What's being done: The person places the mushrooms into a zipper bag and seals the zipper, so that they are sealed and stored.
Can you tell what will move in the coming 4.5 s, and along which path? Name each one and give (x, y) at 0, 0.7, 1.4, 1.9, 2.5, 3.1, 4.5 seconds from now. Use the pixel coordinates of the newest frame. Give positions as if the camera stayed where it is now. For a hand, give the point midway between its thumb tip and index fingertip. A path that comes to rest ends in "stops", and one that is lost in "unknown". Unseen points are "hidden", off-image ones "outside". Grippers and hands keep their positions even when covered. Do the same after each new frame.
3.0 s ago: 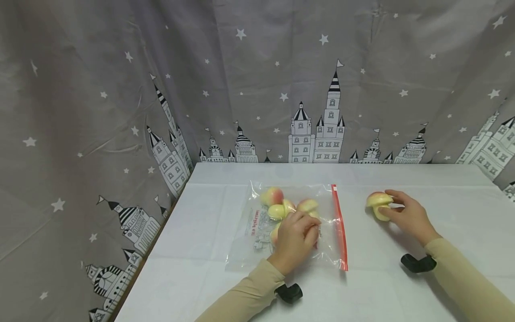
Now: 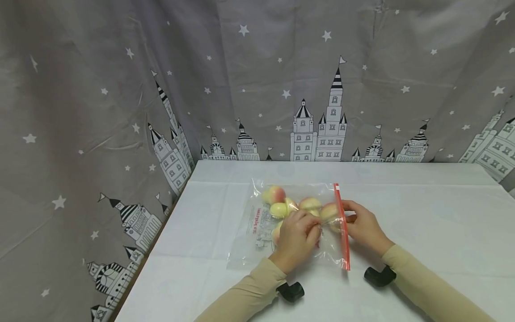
yellow-pink toy mushroom: (332, 216) (325, 215) (320, 217) (313, 218) hidden hidden hidden
right hand: (326, 212) (319, 213) (312, 214) (304, 217) (298, 218) (296, 217) (333, 225)

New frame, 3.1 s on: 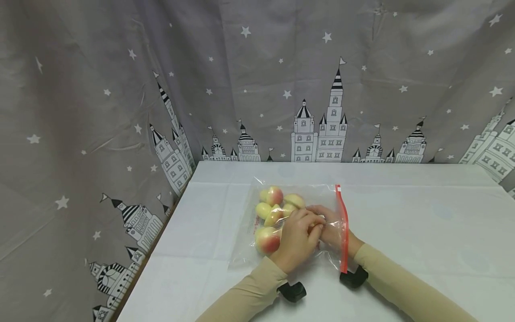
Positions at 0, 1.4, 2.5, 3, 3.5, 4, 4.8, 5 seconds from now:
left hand: (312, 223) (314, 225) (328, 198) (327, 188) (325, 192) (323, 197) stops
right hand: (297, 218) (334, 226) (341, 202) (336, 194) (330, 190) (330, 191) (327, 194) (326, 195)

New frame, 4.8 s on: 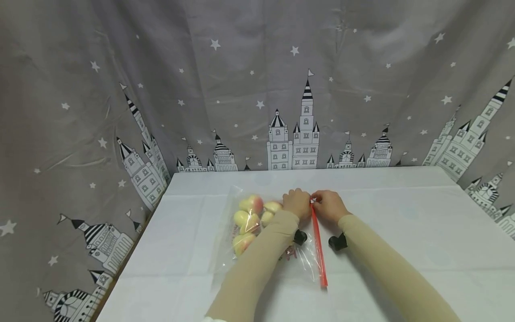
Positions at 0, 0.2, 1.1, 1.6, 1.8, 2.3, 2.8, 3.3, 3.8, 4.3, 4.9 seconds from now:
right hand: (303, 200) (302, 201) (303, 201) (304, 204) (304, 206) (306, 212) (308, 218) (308, 223) (308, 227) (309, 230) (309, 236)

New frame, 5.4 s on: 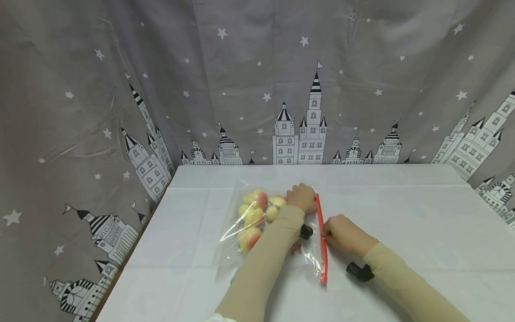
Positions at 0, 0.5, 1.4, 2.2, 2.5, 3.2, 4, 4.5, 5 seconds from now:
left hand: (303, 202) (302, 202) (302, 199) (302, 199) (301, 199) (302, 199) (302, 199) (304, 195) (261, 204)
right hand: (316, 238) (316, 244) (317, 256) (319, 266) (319, 269) (319, 278) (319, 281) (310, 251) (281, 220)

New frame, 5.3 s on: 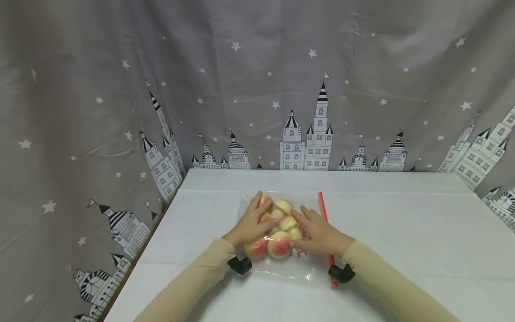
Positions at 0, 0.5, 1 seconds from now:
clear zipper bag with red seal: (283, 237) (299, 242) (295, 240)
left hand: (265, 209) (280, 212) (276, 210)

